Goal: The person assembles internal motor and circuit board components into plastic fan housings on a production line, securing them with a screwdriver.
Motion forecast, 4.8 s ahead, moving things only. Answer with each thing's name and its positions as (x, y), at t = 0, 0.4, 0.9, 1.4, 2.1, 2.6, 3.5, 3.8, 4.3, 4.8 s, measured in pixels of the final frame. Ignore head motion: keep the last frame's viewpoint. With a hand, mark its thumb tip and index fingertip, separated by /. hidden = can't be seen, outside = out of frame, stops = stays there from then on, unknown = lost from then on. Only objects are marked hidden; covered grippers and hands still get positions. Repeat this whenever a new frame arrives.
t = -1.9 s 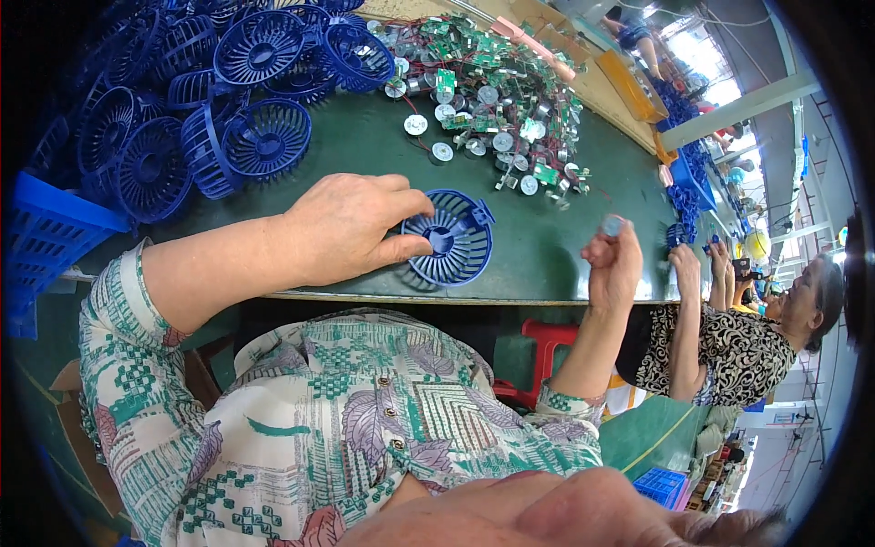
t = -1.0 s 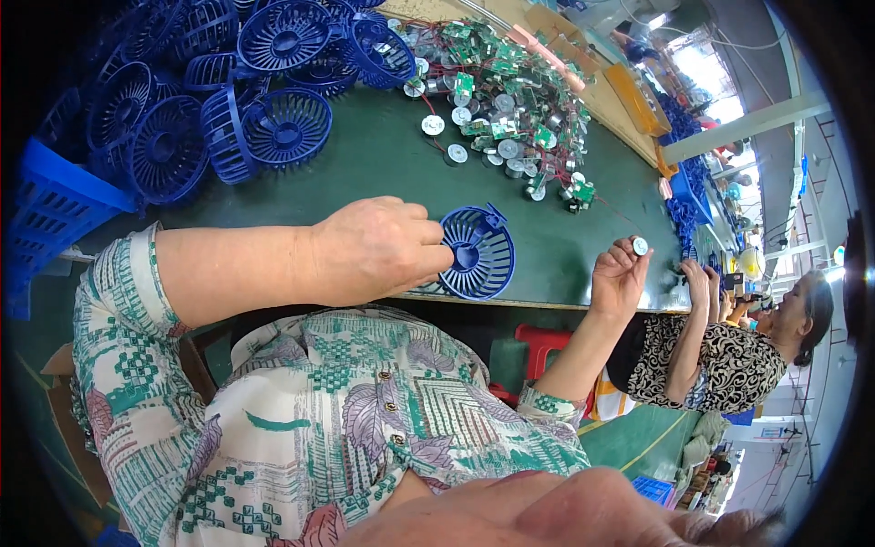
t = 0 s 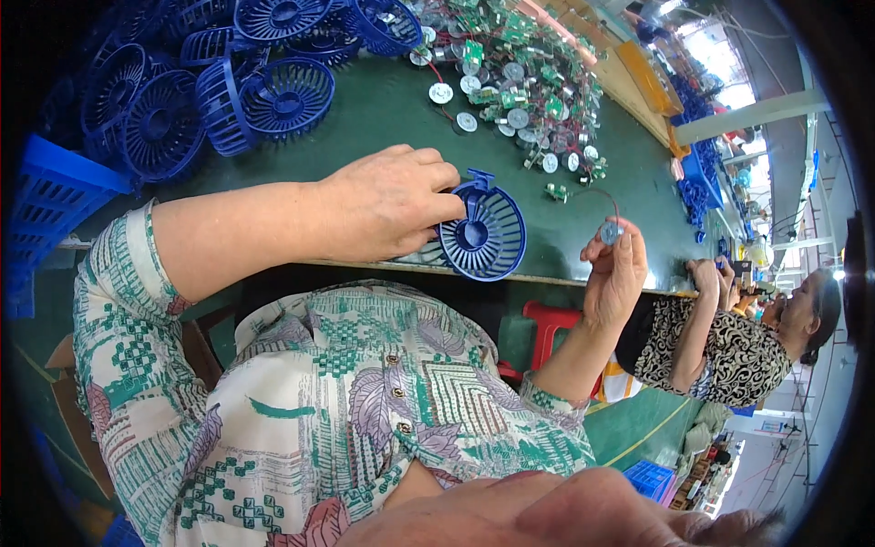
blue plastic fan housing: (481, 231) (490, 232) (487, 228) (486, 232) (488, 228) (635, 213) (647, 212) stops
blue plastic fan housing: (287, 97) (287, 97) (287, 97) (287, 97) (287, 97) (352, 62) (436, 181) (431, 183) (453, 213) (445, 231)
motor with wired circuit board: (610, 231) (525, 240) (497, 230) (494, 229) (484, 232) (636, 217) hidden hidden hidden hidden
motor with wired circuit board: hidden hidden hidden hidden hidden hidden hidden (580, 190) (579, 197) (541, 223)
left hand: (422, 233)/(447, 217) (433, 245)/(472, 216) (428, 238)/(449, 221) (427, 240)/(445, 225) (440, 219)/(446, 186) (372, 113)/(387, 101) (433, 195)/(424, 164) (388, 231)/(431, 164) (401, 258)/(438, 191) (393, 271)/(420, 207)
right hand: (626, 233)/(611, 219) (513, 255)/(532, 230) (490, 248)/(500, 221) (483, 251)/(493, 224) (468, 281)/(478, 233) (621, 226)/(636, 217) (605, 100)/(606, 103) (610, 148)/(604, 153) (642, 175)/(637, 180) (554, 196)/(564, 178)

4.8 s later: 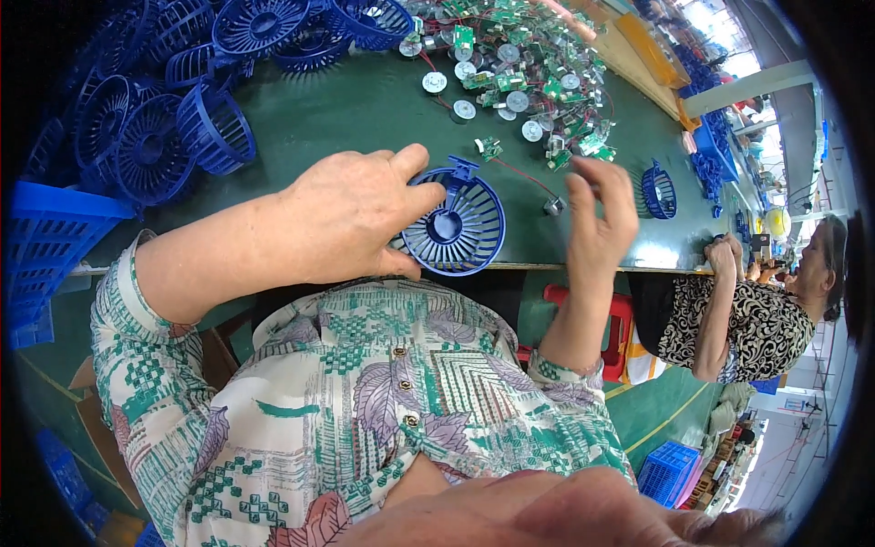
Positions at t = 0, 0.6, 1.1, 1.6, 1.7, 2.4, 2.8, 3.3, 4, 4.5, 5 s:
blue plastic fan housing: (453, 222) (471, 238) (467, 240) (467, 230) (464, 230) (494, 220) (521, 219) (662, 191) (689, 200) stops
blue plastic fan housing: (370, 18) (370, 18) (370, 18) (370, 18) (370, 18) (370, 18) (370, 18) (370, 18) (370, 18) outside (461, 216)
motor with wired circuit board: (554, 206) (533, 196) (543, 195) (500, 229) (495, 227) (483, 220) (487, 207) hidden hidden hidden hidden
left hand: (404, 265)/(426, 198) (386, 236)/(433, 215) (409, 236)/(433, 216) (431, 251)/(443, 224) (433, 250)/(446, 222) (421, 245)/(435, 217) outside/(545, 516) outside (414, 27)/(398, 41) (392, 4)/outside (433, 279)/(434, 266)
right hand: (565, 178)/(574, 159) (532, 205)/(544, 190) (541, 212)/(548, 182) (501, 249)/(510, 217) (495, 249)/(501, 218) (472, 282)/(481, 225) (475, 254)/(484, 213) (659, 188)/(671, 182) (581, 196)/(593, 172) (508, 135)/(508, 117) (448, 84)/(459, 75)

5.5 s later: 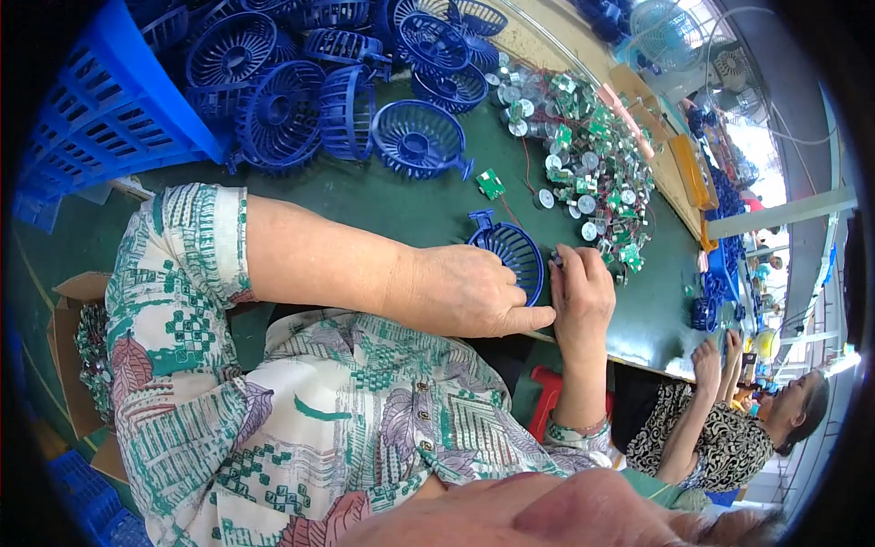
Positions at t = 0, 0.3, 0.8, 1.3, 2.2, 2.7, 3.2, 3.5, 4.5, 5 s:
blue plastic fan housing: (506, 263) (512, 274) (525, 282) (524, 286) (648, 299) (670, 319) stops
blue plastic fan housing: (418, 138) (418, 138) (418, 138) (418, 138) (414, 125) (504, 247) (516, 257) (522, 271) stops
motor with wired circuit board: (556, 257) (564, 263) (579, 272) (523, 286) (647, 302) hidden hidden hidden hidden hidden
motor with wired circuit board: (545, 198) (545, 198) (545, 198) (545, 198) (545, 198) (545, 198) (560, 231) (570, 248) (526, 268) (526, 269)
left hand: (491, 328)/(540, 316) (492, 247)/(516, 239) (461, 274)/(489, 259) (476, 274)/(491, 266) (434, 212)/(434, 182) (468, 267)/(534, 235) (450, 267)/(465, 242) (473, 255)/(508, 248) (479, 259)/(487, 252) (475, 261)/(491, 250)
right hand: (552, 267)/(559, 249) (553, 272)/(566, 254) (571, 279)/(585, 266) (516, 301)/(527, 281) (619, 317)/(646, 301) (630, 287)/(645, 271) (548, 237)/(563, 224) (563, 252)/(576, 243) (521, 286)/(524, 258) (501, 320)/(518, 275)

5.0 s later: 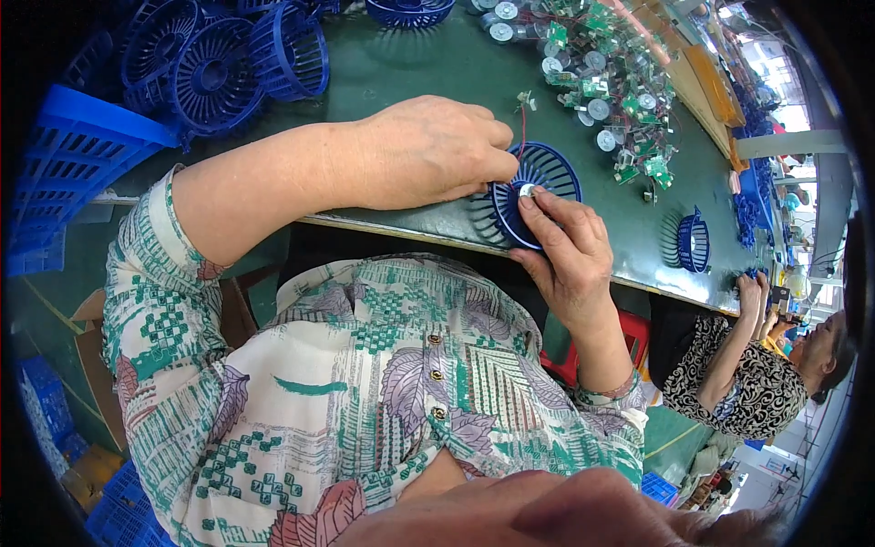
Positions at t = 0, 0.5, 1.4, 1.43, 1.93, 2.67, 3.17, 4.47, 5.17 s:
blue plastic fan housing: (536, 196) (684, 203) (700, 256) (700, 256) (700, 256) (700, 256) (700, 256) hidden hidden
blue plastic fan housing: (410, 8) outside (517, 137) (514, 140) (508, 142) (522, 156) (533, 219) (528, 217) (686, 221)
blue plastic fan housing: (418, 15) (418, 15) (418, 15) (418, 15) (418, 15) (418, 15) (418, 15) (418, 15) (523, 127)
motor with wired circuit board: (528, 193) (694, 211) hidden hidden hidden hidden hidden hidden hidden
motor with wired circuit board: hidden hidden (664, 151) (666, 148) (639, 221) (595, 201) (581, 211) (520, 211) (688, 225)
left hand: (472, 190)/(489, 175) (389, 60)/(411, 34) (473, 175)/(507, 156) (471, 189)/(510, 170) (457, 180)/(494, 129) (459, 158)/(489, 131) (463, 211)/(487, 196) (454, 217)/(486, 198) (468, 168)/(512, 151)
right hand: (513, 255)/(524, 201) (644, 235)/(675, 211) (664, 134)/(658, 131) (674, 130)/(665, 129) (681, 208)/(672, 203) (584, 203)/(598, 195) (567, 220)/(586, 197) (502, 268)/(515, 217) (674, 223)/(693, 215)

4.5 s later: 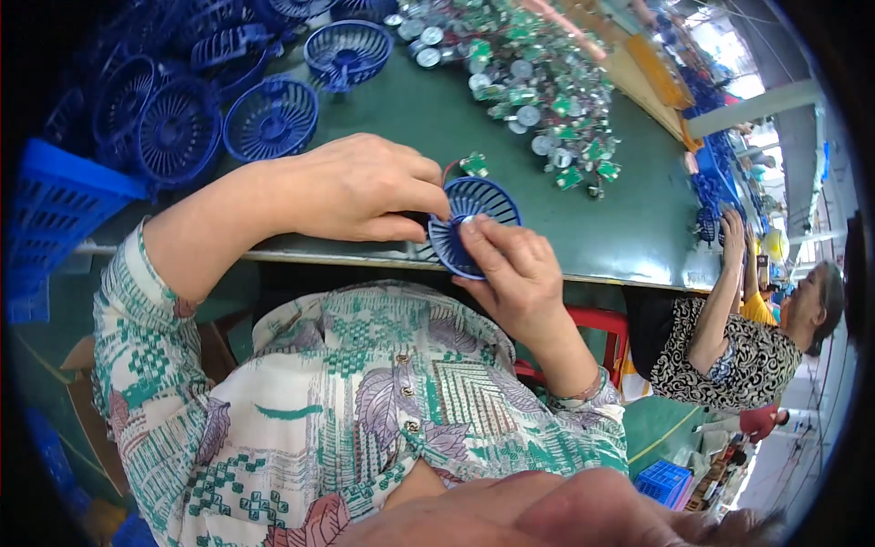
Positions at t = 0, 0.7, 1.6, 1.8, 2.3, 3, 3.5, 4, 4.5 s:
blue plastic fan housing: (474, 227) (644, 209) (654, 220) stops
blue plastic fan housing: (347, 53) (456, 143) (460, 193) (462, 211) (472, 223) (478, 238) stops
motor with wired circuit board: (469, 223) (646, 212) stops
motor with wired circuit board: hidden hidden (621, 107) (612, 118) (630, 137) (628, 145) (630, 130) (622, 114) (644, 108)
left hand: (406, 236)/(435, 215) (414, 188)/(453, 166) (384, 194)/(418, 172) (386, 204)/(420, 191) (398, 215)/(426, 202) (417, 237)/(440, 222) (424, 243)/(444, 227) stops
right hand: (462, 280)/(465, 229) (633, 213)/(652, 202) (647, 71)/(632, 70) (631, 84)/(619, 83) (649, 87)/(640, 87) (660, 90)/(647, 86) (658, 74)/(648, 73) (659, 47)/(649, 47) (702, 53)/(690, 49)

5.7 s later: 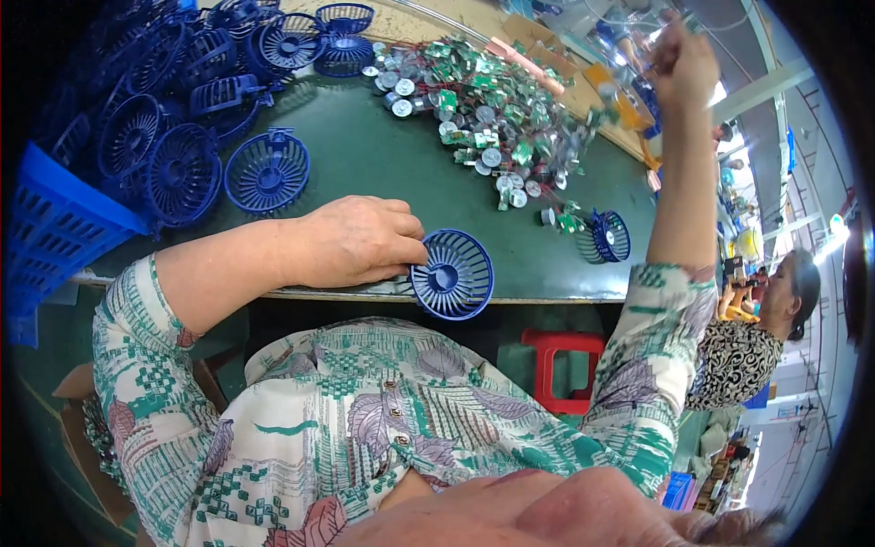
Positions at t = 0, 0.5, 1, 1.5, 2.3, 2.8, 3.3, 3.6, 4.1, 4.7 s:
blue plastic fan housing: (453, 273) (456, 280) (455, 296) (451, 302) (449, 288) (449, 263) (443, 268) (442, 264) (574, 236) (629, 241)
blue plastic fan housing: (267, 171) (267, 171) (267, 171) (267, 171) (267, 171) (267, 171) (267, 171) (267, 171) (281, 145) (390, 180)
motor with wired circuit board: (607, 96) (564, 174) (545, 238) (489, 229) (497, 242) (465, 265) (451, 265) (442, 261) (577, 240) (628, 242)
left hand: (398, 278)/(417, 262) (406, 284)/(419, 270) (402, 295)/(421, 281) (398, 298)/(418, 285) (397, 288)/(415, 273) (401, 272)/(415, 255) (403, 275)/(412, 259) (401, 274)/(406, 257) (299, 199)/(296, 167) (421, 242)/(443, 198)
right hand: (668, 26)/(664, 27) (573, 78)/(564, 75) (574, 136)/(560, 136) (516, 210)/(525, 190) (502, 254)/(517, 240) (466, 284)/(473, 257) (456, 283)/(462, 254) (442, 321)/(448, 266) (542, 262)/(570, 238) (562, 186)/(571, 173)

